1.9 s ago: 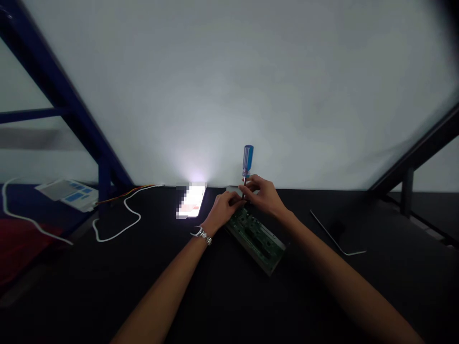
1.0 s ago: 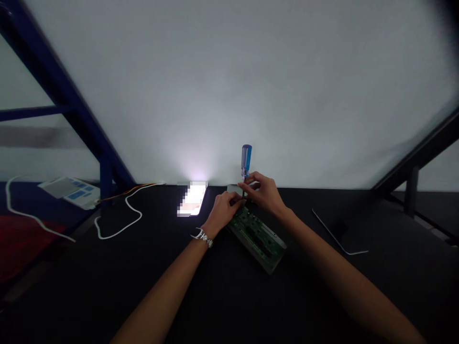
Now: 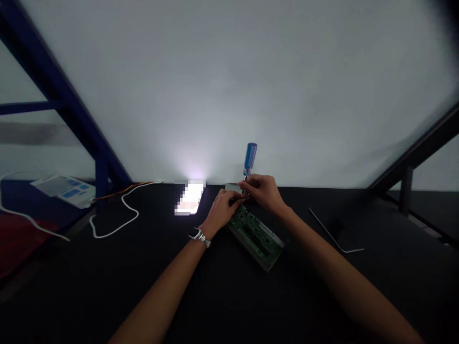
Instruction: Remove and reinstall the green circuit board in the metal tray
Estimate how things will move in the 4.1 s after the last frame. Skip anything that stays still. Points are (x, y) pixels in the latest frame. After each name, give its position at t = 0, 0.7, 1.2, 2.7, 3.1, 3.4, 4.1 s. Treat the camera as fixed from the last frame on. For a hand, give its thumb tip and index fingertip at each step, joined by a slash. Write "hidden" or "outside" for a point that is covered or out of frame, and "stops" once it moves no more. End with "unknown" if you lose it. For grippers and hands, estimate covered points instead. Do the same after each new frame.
blue-handled screwdriver: (246, 173) (247, 172) (247, 172) (249, 173) (248, 173) (256, 171) (279, 193)
left hand: (244, 200)/(245, 198) (242, 200)/(245, 195) (244, 200)/(245, 196) (245, 200)/(247, 195) (246, 201)/(245, 198) (237, 200)/(238, 197) (238, 216)/(238, 211)
right hand: (240, 183)/(243, 189) (242, 183)/(243, 191) (242, 184)/(245, 190) (244, 183)/(243, 188) (241, 187)/(245, 189) (248, 185)/(248, 188) (267, 196)/(267, 197)

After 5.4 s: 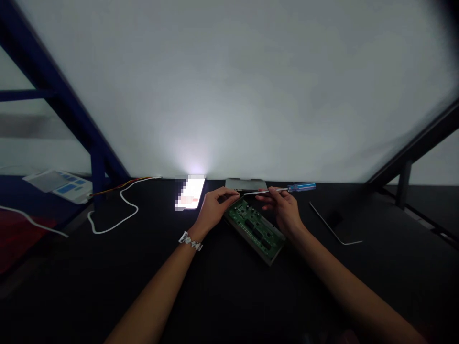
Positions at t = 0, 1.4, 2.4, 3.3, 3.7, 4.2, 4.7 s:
blue-handled screwdriver: (280, 190) (283, 188) (295, 179) (256, 163) (254, 165) (252, 167) (251, 169)
left hand: (240, 197)/(240, 196) (231, 197)/(235, 195) (261, 221)/(251, 229) (245, 195)/(252, 191) (246, 194)/(250, 191) (247, 195)/(250, 192) (246, 197)/(247, 194)
right hand: (269, 188)/(270, 190) (275, 185)/(277, 188) (278, 183)/(279, 185) (246, 175)/(248, 173) (245, 178)/(244, 173) (245, 180)/(241, 173) (249, 173)/(252, 170)

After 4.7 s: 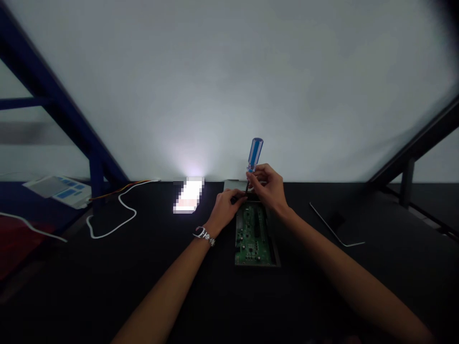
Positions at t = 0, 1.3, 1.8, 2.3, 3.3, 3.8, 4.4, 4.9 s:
left hand: (246, 199)/(247, 196) (240, 200)/(246, 201) (238, 200)/(246, 200) (237, 200)/(244, 195) (238, 199)/(239, 194) (235, 199)/(242, 201) (246, 194)/(248, 193) (246, 194)/(246, 192)
right hand: (248, 175)/(251, 172) (248, 171)/(257, 175) (246, 172)/(253, 175) (245, 174)/(248, 175) (238, 183)/(239, 184) (243, 181)/(239, 184) (246, 180)/(240, 177) (242, 180)/(243, 182)

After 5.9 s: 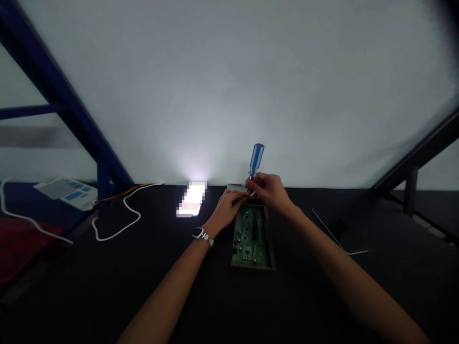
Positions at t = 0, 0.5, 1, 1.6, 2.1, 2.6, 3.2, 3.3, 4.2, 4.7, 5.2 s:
blue-handled screwdriver: (252, 174) (254, 175) (251, 174) (252, 174) (251, 173) (251, 173) (252, 173) (252, 173) (258, 172) (283, 190) (281, 195)
left hand: (246, 199)/(251, 195) (248, 199)/(248, 200) (246, 199)/(250, 197) (246, 200)/(248, 194) (249, 199)/(247, 200) (246, 200)/(248, 198) (246, 200)/(249, 200) (246, 200)/(248, 199) (237, 205)/(241, 203) (234, 211)/(237, 209) (239, 217)/(241, 218)
right hand: (246, 182)/(246, 185) (245, 184)/(252, 187) (246, 185)/(243, 188) (244, 183)/(247, 190) (245, 186)/(249, 189) (247, 186)/(244, 182) (246, 185)/(244, 182) (245, 186)/(248, 185) (250, 185)/(248, 190) (271, 194)/(268, 196) (270, 198)/(268, 200)

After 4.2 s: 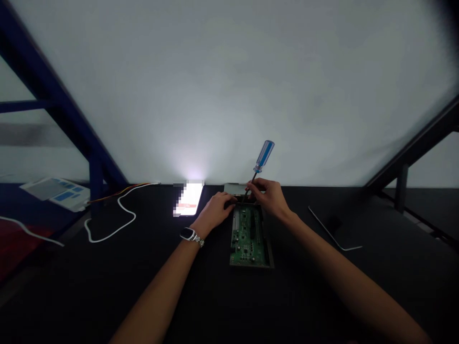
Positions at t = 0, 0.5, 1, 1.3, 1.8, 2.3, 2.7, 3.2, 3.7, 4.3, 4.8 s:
blue-handled screwdriver: (256, 171) (281, 188) (279, 194) (279, 193) (284, 195) (281, 200) (280, 201) (280, 201) (284, 198) (290, 185) (258, 170)
left hand: (235, 204)/(239, 202) (232, 210)/(235, 208) (237, 216)/(239, 217) (238, 216)/(240, 218) (238, 208)/(238, 206) (234, 197)/(234, 197) (228, 204)/(230, 204) (229, 206)/(235, 204) (229, 201)/(235, 199) (247, 204)/(251, 208) (240, 203)/(245, 200)
right hand: (248, 184)/(247, 188) (269, 193)/(266, 195) (268, 196)/(266, 198) (265, 199)/(263, 200) (270, 196)/(269, 197) (271, 195)/(271, 201) (271, 196)/(270, 204) (268, 197)/(269, 205) (272, 195)/(273, 202) (273, 190)/(276, 198) (247, 178)/(247, 181)

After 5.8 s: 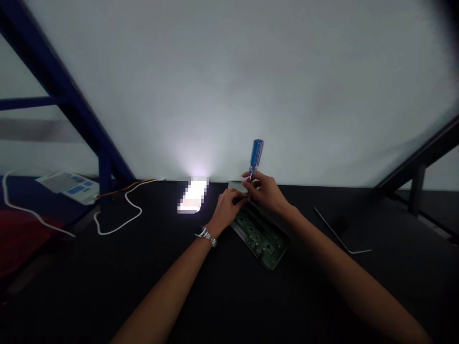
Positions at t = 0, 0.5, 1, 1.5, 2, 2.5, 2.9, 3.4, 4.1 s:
left hand: (249, 199)/(250, 199) (249, 201)/(249, 198) (241, 204)/(246, 203) (249, 197)/(254, 196) stops
right hand: (244, 183)/(242, 179) (250, 173)/(256, 176) (253, 173)/(255, 175) (252, 173)/(251, 176) (247, 181)/(251, 182) (252, 178)/(247, 182) (248, 181)/(253, 184) (249, 183)/(243, 180) (249, 183)/(246, 179)

